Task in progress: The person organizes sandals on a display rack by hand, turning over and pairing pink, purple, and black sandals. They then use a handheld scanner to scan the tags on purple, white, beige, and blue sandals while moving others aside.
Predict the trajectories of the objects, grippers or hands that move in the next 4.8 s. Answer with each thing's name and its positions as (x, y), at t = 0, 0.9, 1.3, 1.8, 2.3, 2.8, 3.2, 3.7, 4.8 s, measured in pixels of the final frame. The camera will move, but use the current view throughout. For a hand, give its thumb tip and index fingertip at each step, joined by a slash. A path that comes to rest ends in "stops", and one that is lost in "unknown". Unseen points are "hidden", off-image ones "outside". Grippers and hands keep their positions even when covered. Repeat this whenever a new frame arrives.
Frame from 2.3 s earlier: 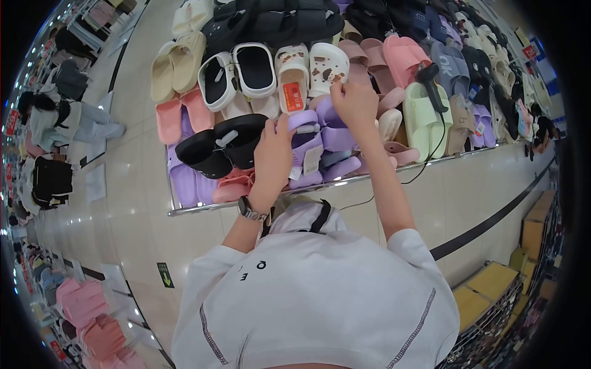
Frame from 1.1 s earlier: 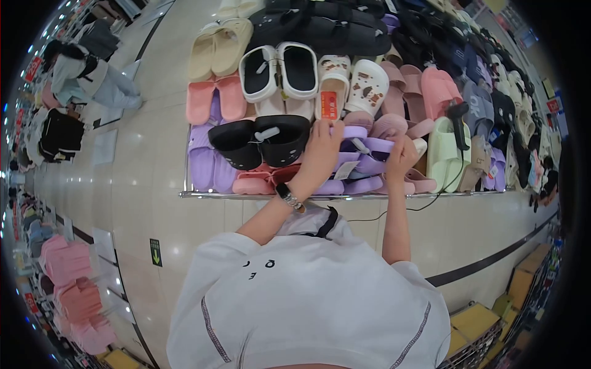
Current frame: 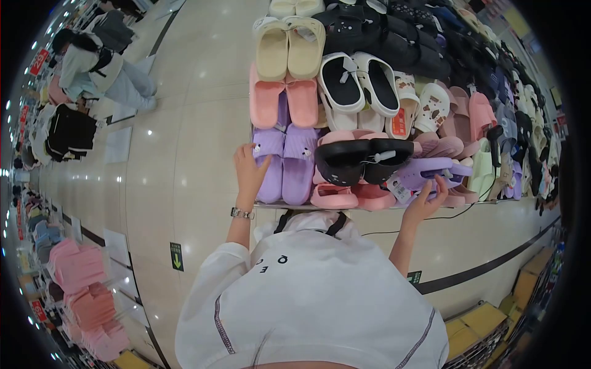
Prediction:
pair of black cat-face slides: (362, 160) (362, 160) (362, 160) (362, 160) (362, 160) (371, 154) (369, 153) (248, 98) (291, 141)
left hand: (267, 157)/(254, 147) (313, 156)/(319, 151) (314, 176)/(314, 159) (314, 175)/(313, 159) (317, 173)/(317, 145) (378, 150)/(368, 128) (378, 138)/(367, 129) (203, 71)/(192, 74) (298, 99)/(289, 99)
right hand: (428, 182)/(438, 177) (418, 155)/(420, 150) (445, 170)/(449, 164) (444, 154)/(447, 153) (438, 155)/(443, 157) (426, 160)/(436, 153) (439, 148)/(443, 154) (457, 158)/(453, 160) (432, 197)/(439, 192)

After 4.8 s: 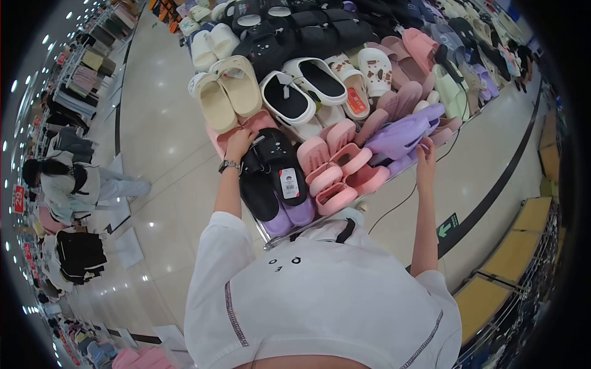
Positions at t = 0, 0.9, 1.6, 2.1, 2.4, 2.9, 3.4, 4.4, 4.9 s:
pair of black cat-face slides: (272, 172) (264, 171) (262, 172) (255, 158) (256, 154) (257, 156) (254, 140) stops
pair of purple lettered slides: (405, 134) (404, 127) (398, 107) (409, 93) (418, 87) (433, 70) (350, 83) (268, 190) (266, 193)
left hand: (258, 134)/(250, 138) (288, 187)/(272, 184) (270, 167)/(262, 181) (259, 155)/(254, 169) (263, 152)/(256, 164) (266, 161)/(254, 163) (264, 202)/(261, 198) (246, 218)/(239, 209) (223, 203)/(227, 196)
right hand: (418, 147)/(421, 139) (402, 150)/(422, 140) (399, 125)/(400, 120) (414, 107)/(420, 99) (423, 102)/(440, 93) (448, 82)/(456, 82) (369, 86)/(377, 79) (270, 202)/(281, 189) (274, 206)/(281, 204)

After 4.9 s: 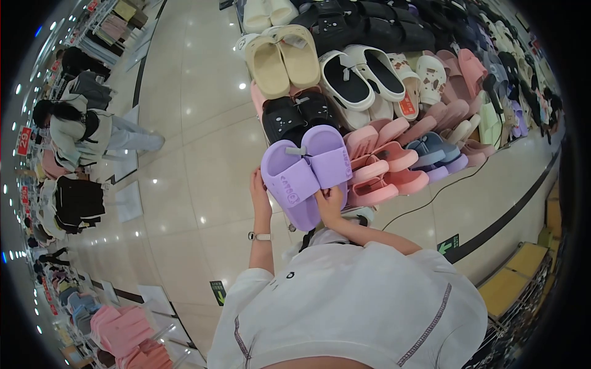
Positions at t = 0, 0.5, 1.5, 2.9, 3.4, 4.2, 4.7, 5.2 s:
left hand: (259, 173)/(263, 167) (266, 158)/(271, 154) (278, 141)/(267, 126) (270, 157)/(268, 147) (266, 169)/(261, 159) (331, 209)/(322, 199) (338, 204)/(326, 195) (340, 205)/(325, 195)
right hand: (314, 187)/(320, 187) (313, 187)/(320, 186) (309, 182)/(316, 184) (308, 185)/(314, 165) (322, 198)/(325, 194) (383, 231)/(377, 225) (441, 235)/(439, 232) (491, 175)/(492, 171)

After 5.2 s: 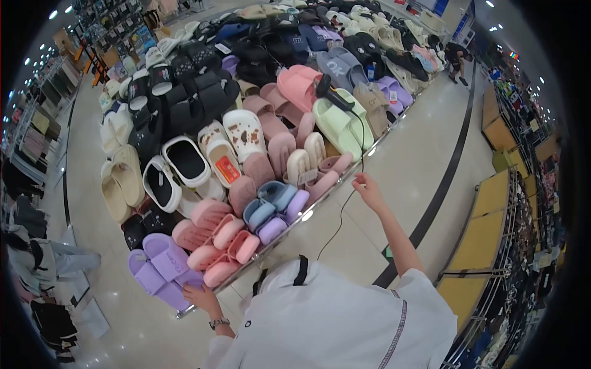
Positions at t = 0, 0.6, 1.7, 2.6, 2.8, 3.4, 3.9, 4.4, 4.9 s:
black handheld barcode scanner: (331, 93) (330, 94) (365, 110) (239, 334) (216, 344) (161, 331) (136, 308) (142, 260) (135, 250)
left hand: (202, 288)/(183, 285) (197, 297)/(182, 300) (294, 289)/(288, 295) (264, 352)/(263, 353) (247, 342)/(245, 340) (185, 342)/(188, 339) (153, 302)/(153, 299) (143, 256)/(144, 253) (122, 221)/(125, 219)
right hand: (353, 185)/(355, 179) (346, 113)/(352, 99) (366, 121)/(364, 118) (248, 345)/(231, 341) (220, 354)/(209, 348) (163, 342)/(154, 331) (130, 322)/(129, 312) (119, 269)/(121, 259) (119, 247)/(120, 240)

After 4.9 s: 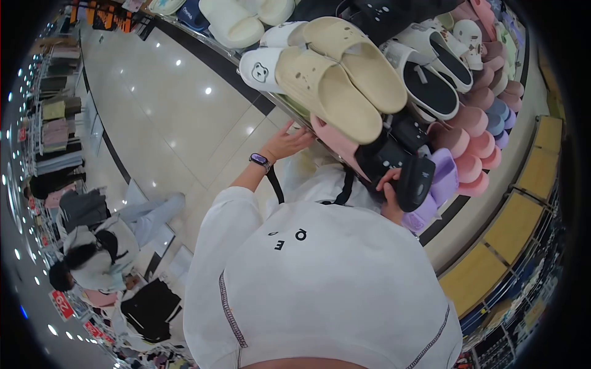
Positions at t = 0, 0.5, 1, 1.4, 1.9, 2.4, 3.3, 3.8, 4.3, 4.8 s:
black handheld barcode scanner: (412, 183) (396, 134) (399, 131) (356, 68) (338, 49) (435, 111) (418, 279) (384, 112) (294, 29) (368, 120)
pair of beige slides: (342, 77) (342, 77) (342, 77) (342, 77) (334, 64) (396, 90) (408, 219) (323, 63) (283, 36) (283, 21)
pair of white bear-print slides: (272, 58) (272, 58) (272, 58) (272, 58) (272, 58) (298, 55) (286, 51) (235, 17) (207, 35) (270, 31)
left hand: (301, 140)/(314, 135) (285, 93)/(297, 86) (278, 90)/(280, 49) (270, 90)/(271, 46) (270, 89)/(271, 45) (269, 82)/(268, 41) (244, 32)/(256, 27) (194, 23)/(202, 12) (175, 43)/(179, 32) (219, 22)/(229, 12)
right hand: (382, 186)/(393, 176) (378, 132)/(380, 131) (374, 126)/(374, 129) (330, 68)/(341, 64) (312, 56)/(326, 57) (393, 111)/(416, 108) (391, 260)/(421, 257) (342, 111)/(363, 109) (279, 45)/(289, 43) (337, 115)/(348, 110)

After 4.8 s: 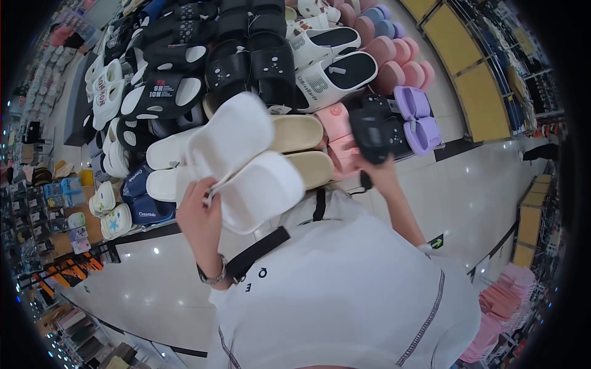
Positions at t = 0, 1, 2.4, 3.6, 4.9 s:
black handheld barcode scanner: (370, 139) (424, 144) (342, 147) (344, 143) (346, 136)
pair of white bear-print slides: (244, 163) (326, 137) (320, 139) stops
pair of white slides with black insoles: (332, 65) (332, 65) (326, 61) (341, 50) (330, 66)
left hand: (217, 197)/(215, 183) (328, 135)/(329, 125) (361, 155)/(355, 146) (364, 152)/(363, 148) (366, 146)/(361, 138)
right hand: (355, 159)/(354, 149) (412, 158)/(411, 151) (316, 66)/(314, 53) (341, 50)/(337, 37) (333, 67)/(328, 55)

